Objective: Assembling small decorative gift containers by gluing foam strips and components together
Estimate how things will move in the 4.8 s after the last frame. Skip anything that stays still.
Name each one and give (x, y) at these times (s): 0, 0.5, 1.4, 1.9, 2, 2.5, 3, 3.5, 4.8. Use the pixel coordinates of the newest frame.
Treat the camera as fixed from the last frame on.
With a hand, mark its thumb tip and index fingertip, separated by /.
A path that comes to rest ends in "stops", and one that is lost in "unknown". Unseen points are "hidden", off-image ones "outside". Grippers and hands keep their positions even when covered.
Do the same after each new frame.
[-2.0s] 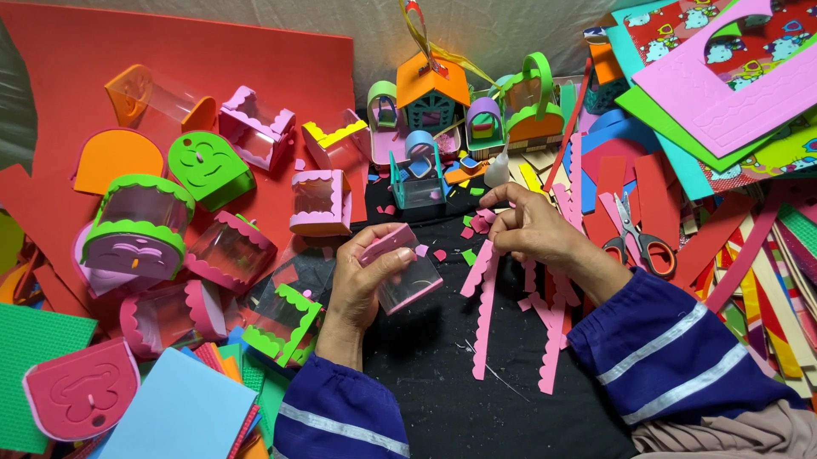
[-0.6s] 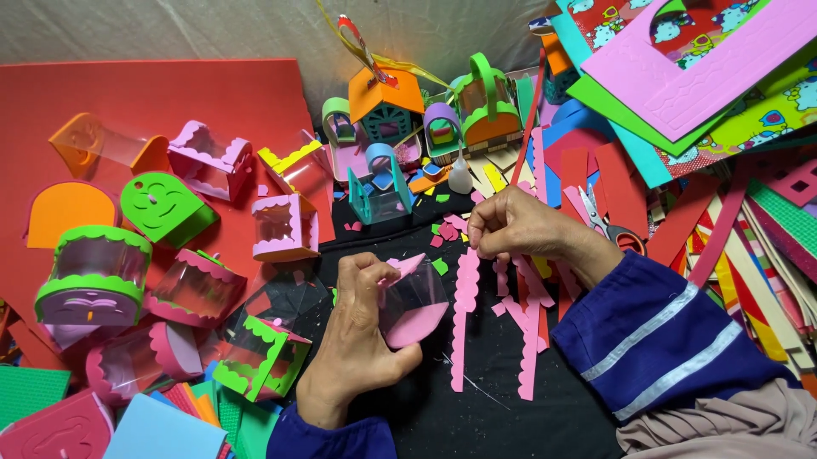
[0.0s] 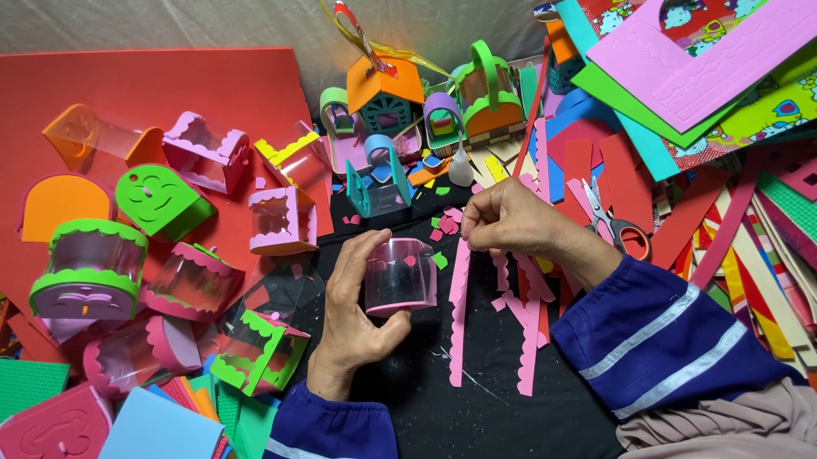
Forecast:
clear gift container with pink foam ends: (400, 275) (404, 274) (407, 275) (414, 278) (415, 279) (418, 284) (419, 287) (407, 269) (399, 274)
short pink scalloped foam strip: (460, 270) (454, 263) (452, 269) (451, 275) (451, 276) (451, 281) (453, 285) (445, 272) (428, 270)
left hand: (401, 313)/(388, 231) (412, 308)/(391, 232) (416, 309)/(396, 234) (417, 312)/(404, 239) (419, 312)/(405, 240) (424, 317)/(414, 245) (425, 319)/(418, 247) (406, 311)/(382, 234) (376, 285)/(382, 234)
right hand: (474, 244)/(462, 242) (468, 239)/(459, 238) (461, 241)/(458, 242) (457, 248)/(459, 252) (457, 249)/(459, 253) (456, 254)/(456, 258) (454, 256)/(452, 260) (446, 240)/(437, 232) (436, 275)/(432, 271)

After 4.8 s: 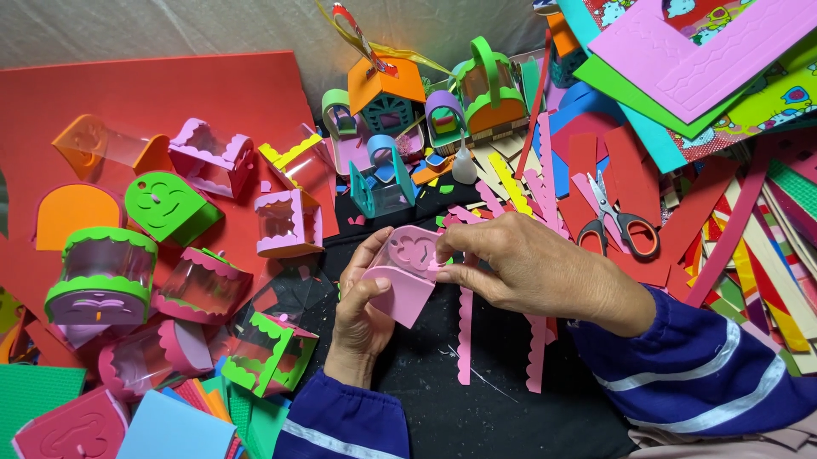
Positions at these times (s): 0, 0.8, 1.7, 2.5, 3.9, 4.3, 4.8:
short pink scalloped foam strip: (433, 269) (415, 272) (401, 250) (400, 257) (401, 258) (395, 259) (386, 260)
left hand: (383, 285)/(387, 234) (372, 284)/(392, 232) (361, 266)/(402, 228) (380, 262)/(405, 233) (392, 265)/(417, 243) (385, 262)/(412, 242) (382, 262)/(404, 238)
right hand: (442, 274)/(438, 269) (448, 272)/(417, 274) (436, 254)/(418, 252) (427, 251)/(409, 257) (417, 267)/(407, 261) (430, 283)/(394, 251) (414, 281)/(401, 267)

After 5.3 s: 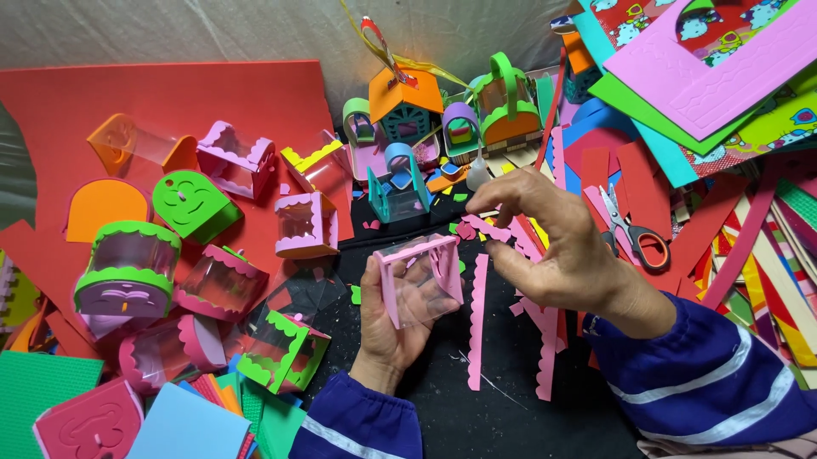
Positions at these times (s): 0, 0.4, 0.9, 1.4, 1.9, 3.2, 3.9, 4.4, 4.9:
clear gift container with pink foam ends: (419, 279) (411, 286) (430, 275) (427, 258) (421, 250) (419, 263) (431, 258) (429, 268) (424, 300)
short pink scalloped foam strip: (417, 249) (404, 253) (442, 253) (458, 242) (457, 234) (450, 287) (456, 280) (461, 288) (450, 318)
left hand: (373, 257)/(428, 240) (365, 262)/(428, 247) (396, 292)/(402, 235) (439, 298)/(391, 244) (447, 288)/(401, 264) (447, 314)/(384, 252) (442, 302)/(412, 242) (419, 304)/(384, 223) (414, 329)/(423, 251)
right hand: (490, 239)/(471, 214) (467, 264)/(431, 234) (486, 262)/(442, 210) (462, 226)/(444, 214) (460, 240)/(437, 219) (484, 261)/(472, 241) (460, 241)/(443, 193) (456, 243)/(439, 219) (499, 240)/(497, 226)

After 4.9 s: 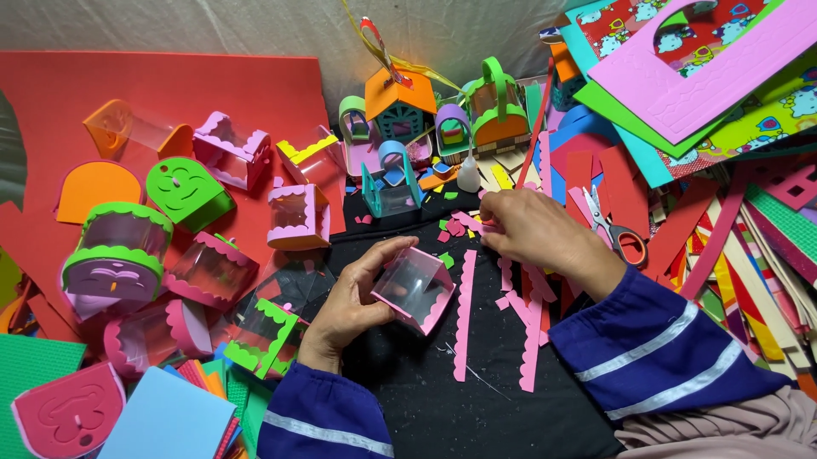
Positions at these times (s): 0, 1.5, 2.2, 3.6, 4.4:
short pink scalloped foam strip: (475, 224) (427, 274) (419, 293) (430, 291) (400, 280)
left hand: (402, 317)/(413, 242) (417, 295)/(418, 280) (405, 304)/(413, 295) (426, 329)/(417, 295) (400, 305)/(401, 275)
right hand: (487, 235)/(486, 222) (448, 254)/(443, 255) (422, 275)/(426, 270) (459, 288)/(441, 265) (462, 237)/(450, 204)

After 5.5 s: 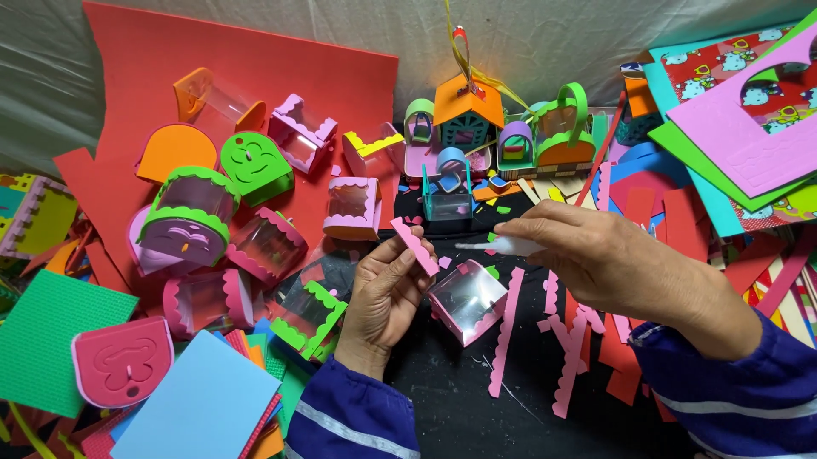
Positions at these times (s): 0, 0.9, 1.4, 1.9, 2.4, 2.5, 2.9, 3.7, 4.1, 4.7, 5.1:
short pink scalloped foam strip: (415, 246) (419, 248) (419, 248) (420, 249) (422, 250) (421, 250) (423, 251) (435, 260) stops
small white glue bottle: (513, 245) (470, 255) (469, 256) (468, 257) (469, 260) (469, 260) (470, 261) (468, 248) stops
left hand: (412, 252)/(421, 231) (416, 254)/(426, 233) (416, 255)/(427, 233) (416, 254)/(426, 233) (419, 256)/(430, 235) (419, 256)/(430, 235) (422, 257)/(432, 235) (431, 265)/(445, 242) stops
right hand: (534, 251)/(494, 229) (520, 233)/(474, 241) (509, 232)/(472, 239) (504, 236)/(472, 241) (497, 244)/(470, 243) (495, 246)/(469, 243) (502, 244)/(476, 244) (506, 221)/(476, 231) (503, 220)/(470, 230) (510, 219)/(475, 231) (492, 227)/(471, 226)

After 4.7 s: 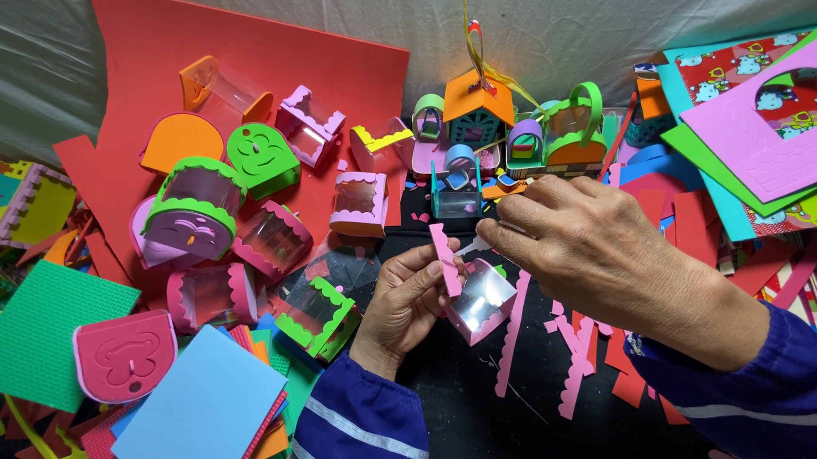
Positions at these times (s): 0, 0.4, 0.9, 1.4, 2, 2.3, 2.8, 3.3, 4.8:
short pink scalloped foam strip: (446, 260) (446, 261) (448, 262) (452, 265) (453, 265) (454, 265) (449, 263) (446, 262) (499, 272)
small white glue bottle: (483, 242) (483, 244) (485, 229) (479, 218) (478, 218) (480, 219) (547, 176) (534, 194) (551, 190)
left hand: (442, 265)/(459, 242) (443, 265)/(459, 243) (444, 266)/(462, 246) (448, 270)/(465, 248) (448, 270)/(466, 249) (448, 270)/(466, 249) (446, 269)/(462, 247) (442, 268)/(458, 245) (506, 302)/(516, 284)
right hand: (528, 218)/(492, 229) (509, 225)/(488, 224) (503, 216)/(492, 213) (502, 199)/(497, 209) (496, 198)/(496, 209) (499, 199)/(496, 209) (537, 196)/(527, 161) (525, 205)/(526, 182) (523, 279)/(518, 273)

